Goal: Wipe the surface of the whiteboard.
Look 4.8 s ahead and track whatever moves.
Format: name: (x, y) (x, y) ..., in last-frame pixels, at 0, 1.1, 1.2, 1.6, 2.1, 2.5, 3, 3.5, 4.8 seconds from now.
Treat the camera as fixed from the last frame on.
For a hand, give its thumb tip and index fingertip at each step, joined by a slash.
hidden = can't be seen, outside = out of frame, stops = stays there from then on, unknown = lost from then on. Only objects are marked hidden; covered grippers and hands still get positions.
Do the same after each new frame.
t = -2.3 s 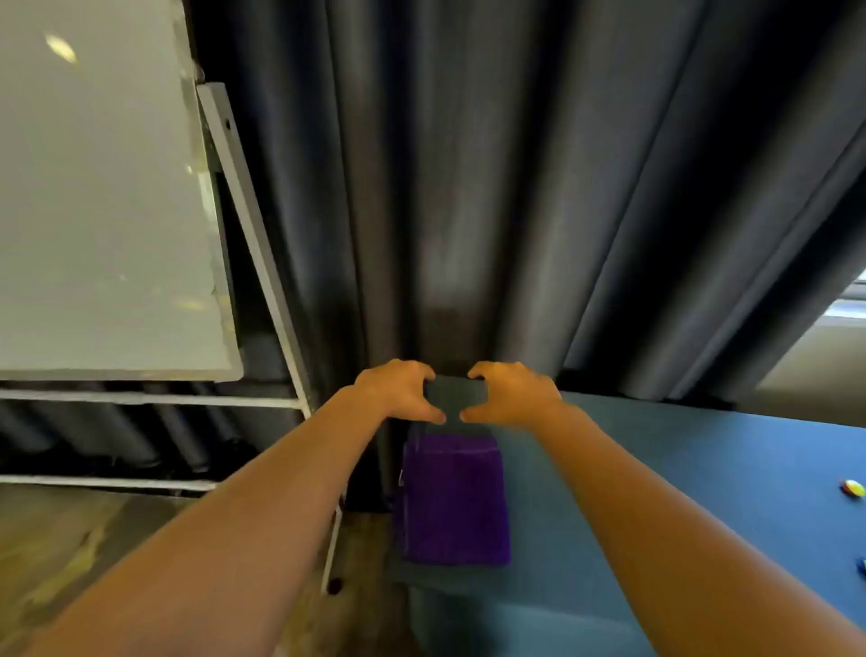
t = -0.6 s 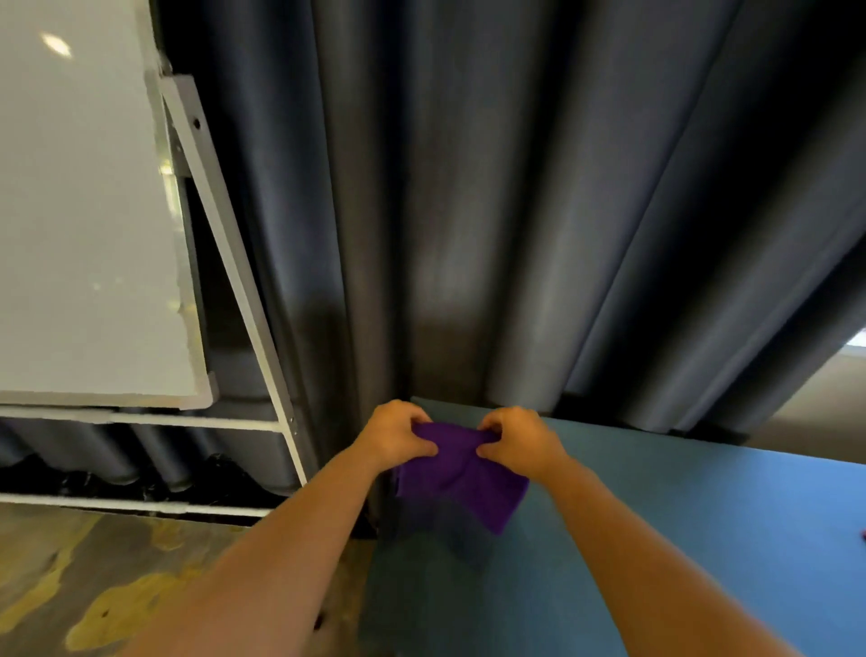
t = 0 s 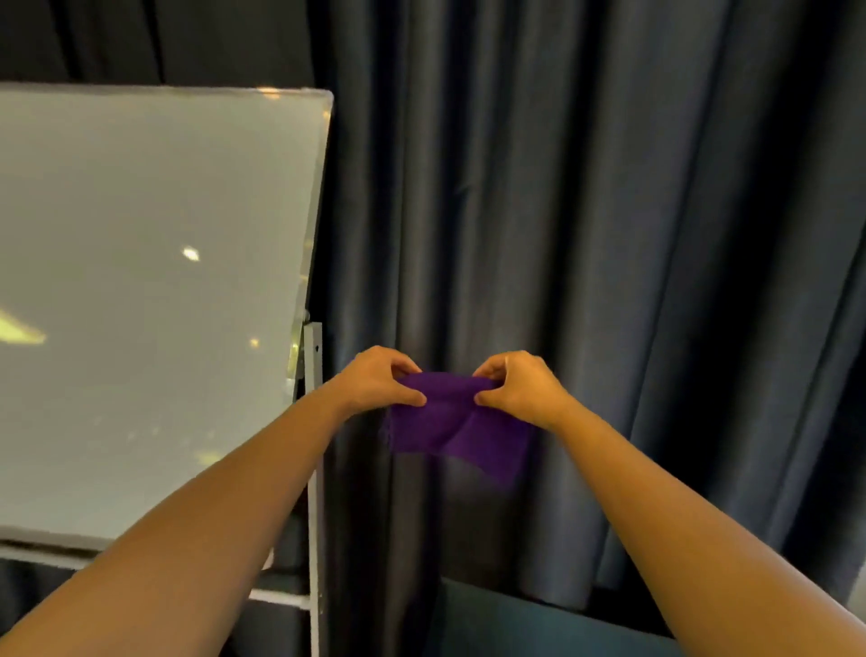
purple cloth: (457, 421) (247, 226) (260, 224) (277, 215) (265, 219) (243, 270) (248, 275) (247, 293) (226, 388)
left hand: (427, 402)/(427, 382) (246, 213)/(251, 207) (257, 212)/(260, 206) (281, 199)/(283, 192) (243, 209)/(238, 181) (238, 265)/(231, 235) (235, 277)/(231, 250) (240, 293)/(236, 263) (222, 408)/(225, 368)
right hand: (473, 400)/(469, 384) (291, 213)/(293, 204) (301, 212)/(304, 199) (317, 194)/(318, 175) (271, 208)/(314, 189) (259, 277)/(300, 253) (261, 284)/(296, 259) (273, 315)/(293, 283) (238, 397)/(283, 378)

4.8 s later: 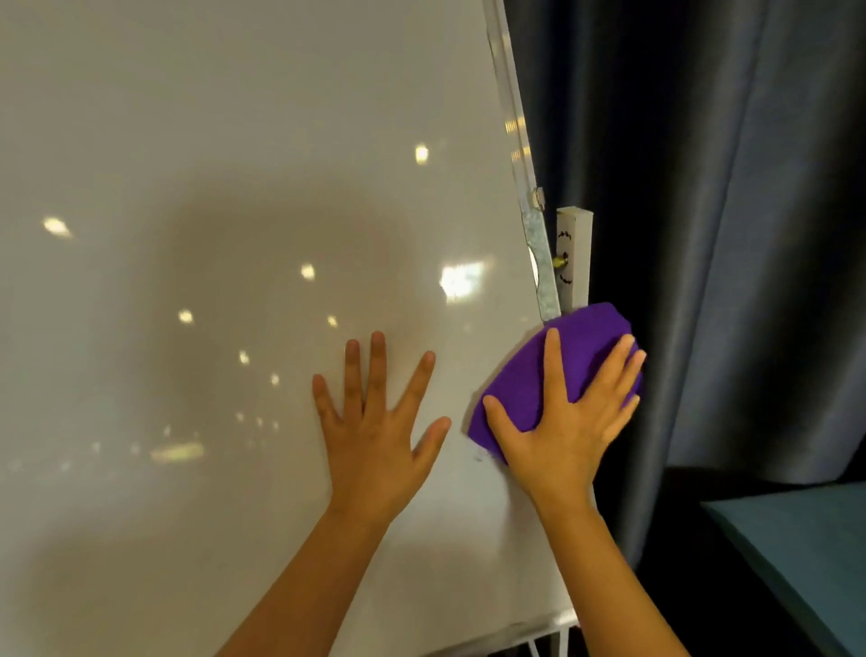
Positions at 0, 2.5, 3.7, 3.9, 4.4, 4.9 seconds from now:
purple cloth: (552, 377) (372, 633) outside outside outside outside
left hand: (441, 413)/(418, 346) (177, 642)/(219, 593) outside outside outside outside
right hand: (486, 387)/(558, 326) (360, 607)/(427, 624) outside outside outside outside

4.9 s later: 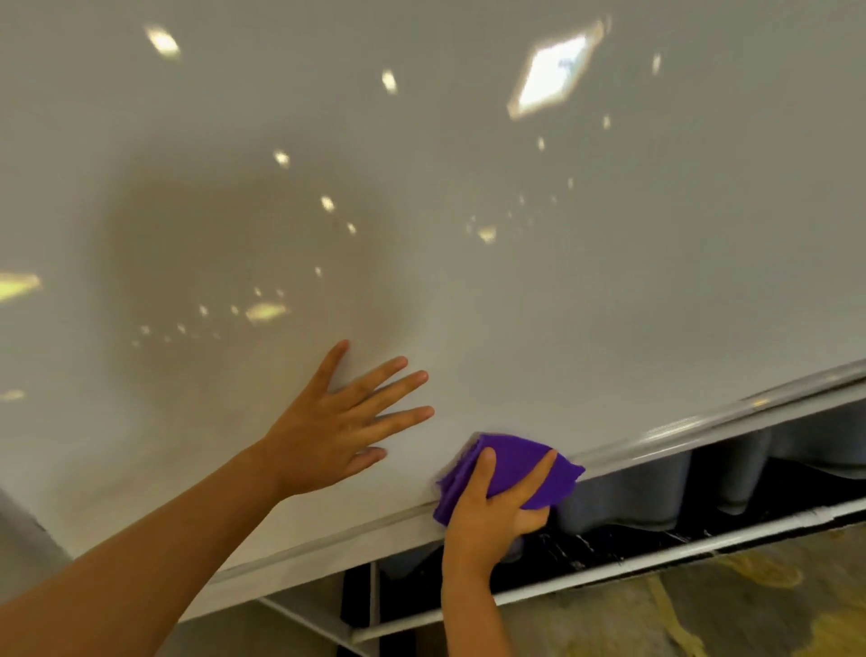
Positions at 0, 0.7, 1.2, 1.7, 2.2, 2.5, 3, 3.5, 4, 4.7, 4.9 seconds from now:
purple cloth: (506, 474) (479, 462) (401, 465) (292, 500) (252, 516) (215, 523) (158, 534) (86, 468) (50, 450) (22, 327) (34, 282)
left hand: (390, 442)/(428, 393) (328, 435)/(358, 389) (252, 421)/(277, 374) (198, 419)/(218, 371) (139, 429)/(153, 380) (125, 427)/(135, 379) (58, 409)/(53, 348) (32, 363)/(7, 311) outside outside outside
right hand: (486, 450)/(551, 449) (427, 444)/(488, 435) (373, 440)/(431, 426) (253, 495)/(297, 472) (215, 508)/(269, 481) unknown

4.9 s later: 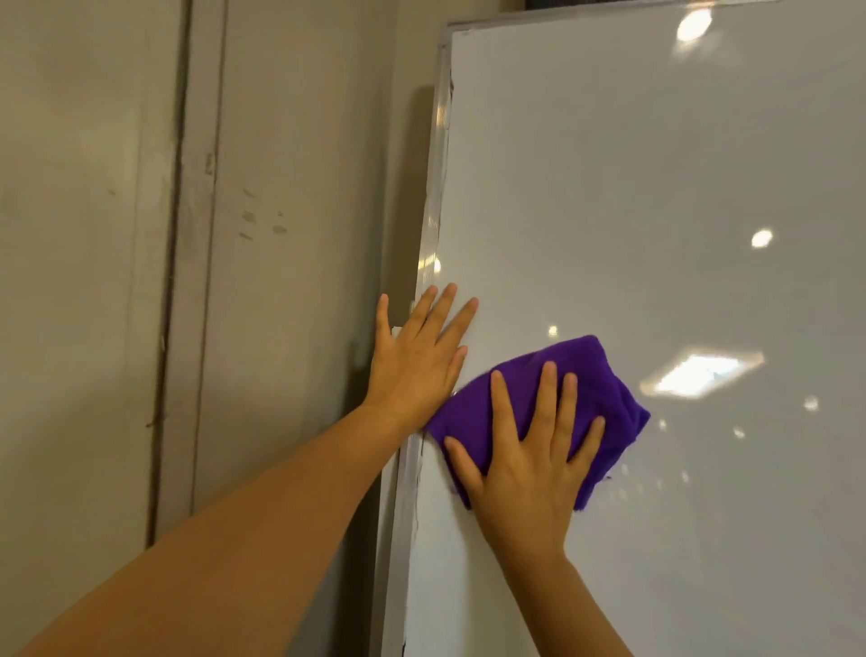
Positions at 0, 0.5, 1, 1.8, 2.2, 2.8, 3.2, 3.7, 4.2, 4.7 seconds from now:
purple cloth: (534, 420) (571, 339) (469, 290) (485, 228) (448, 215) (469, 183) (479, 132) (462, 116) (502, 66) (479, 66)
left hand: (465, 343)/(467, 292) (460, 373)/(430, 337) (465, 395)/(387, 343) (460, 374)/(426, 359) (481, 373)/(430, 299) (494, 312)/(443, 250) (496, 259)/(429, 213) (504, 239)/(472, 193) (520, 186)/(498, 136) (527, 162)/(502, 118)
right hand: (461, 427)/(512, 378) (498, 349)/(542, 303) (414, 332)/(407, 266) (418, 241)/(438, 203) (401, 252)/(391, 217) (409, 204)/(418, 179) (420, 145)/(430, 117) (410, 148)/(408, 114) (447, 78)/(462, 35) (434, 100)/(425, 59)

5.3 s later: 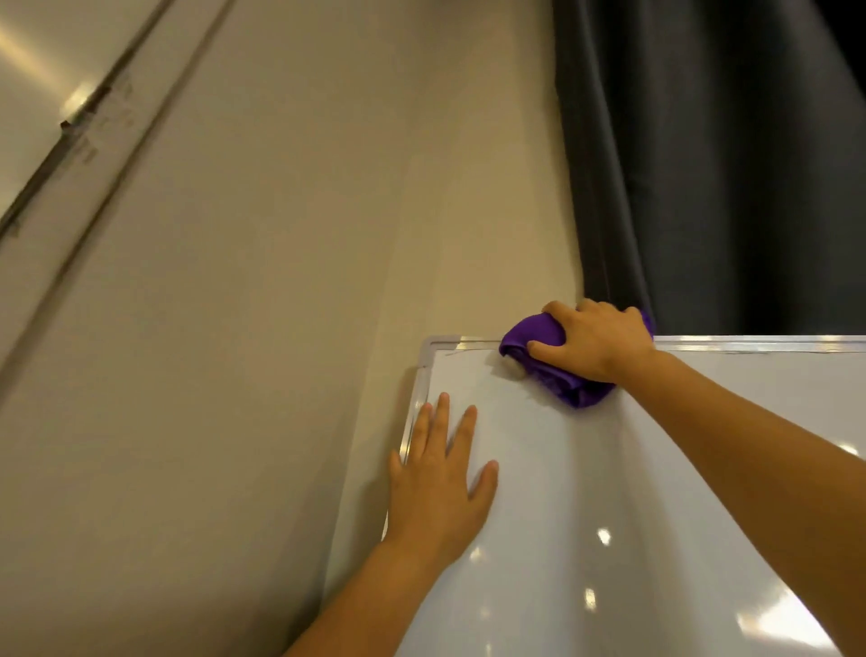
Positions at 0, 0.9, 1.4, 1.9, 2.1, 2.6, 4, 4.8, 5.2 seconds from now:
purple cloth: (568, 360) (443, 358) (707, 347) (837, 336) outside outside outside outside outside
left hand: (492, 458)/(470, 398) (503, 463)/(469, 397) (560, 386)/(513, 328) (670, 362)/(626, 304) (672, 359)/(624, 308) outside/(839, 323) outside outside outside
right hand: (524, 342)/(544, 311) (401, 347)/(420, 331) (657, 314)/(662, 312) (724, 303)/(768, 307) (797, 337)/(806, 303) outside outside outside outside

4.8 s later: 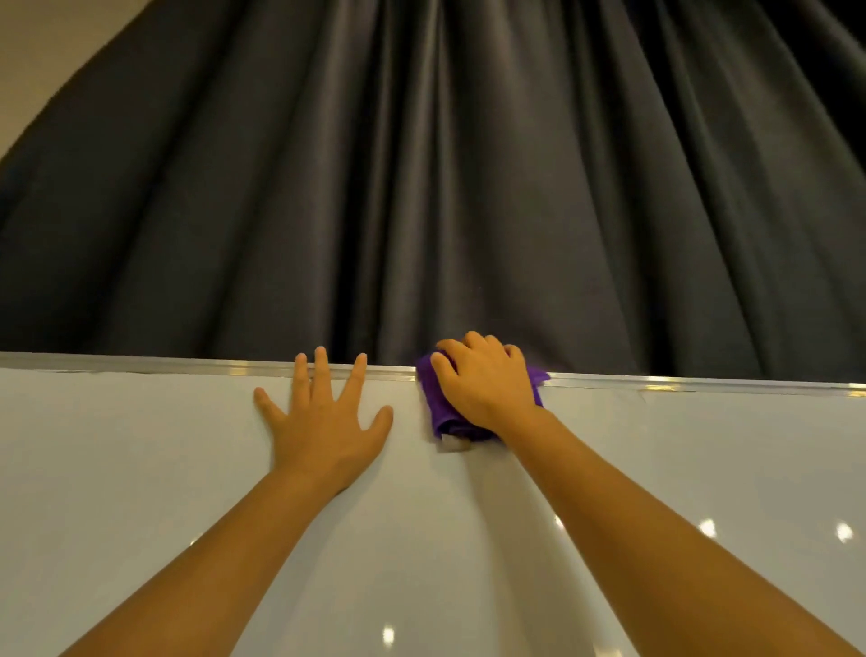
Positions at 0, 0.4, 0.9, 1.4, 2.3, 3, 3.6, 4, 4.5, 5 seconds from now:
purple cloth: (474, 396) (626, 403) (687, 410) (787, 416) outside outside outside outside outside outside
left hand: (390, 403)/(358, 345) (529, 408)/(493, 354) (607, 419)/(578, 368) (627, 429)/(589, 373) (746, 429)/(672, 375) (807, 437)/(734, 378) outside/(827, 396) outside outside outside
right hand: (432, 352)/(438, 346) (598, 367)/(593, 354) (636, 399)/(629, 361) (755, 394)/(749, 368) (858, 400)/(842, 374) (862, 400)/(842, 374) outside/(851, 373) outside outside outside

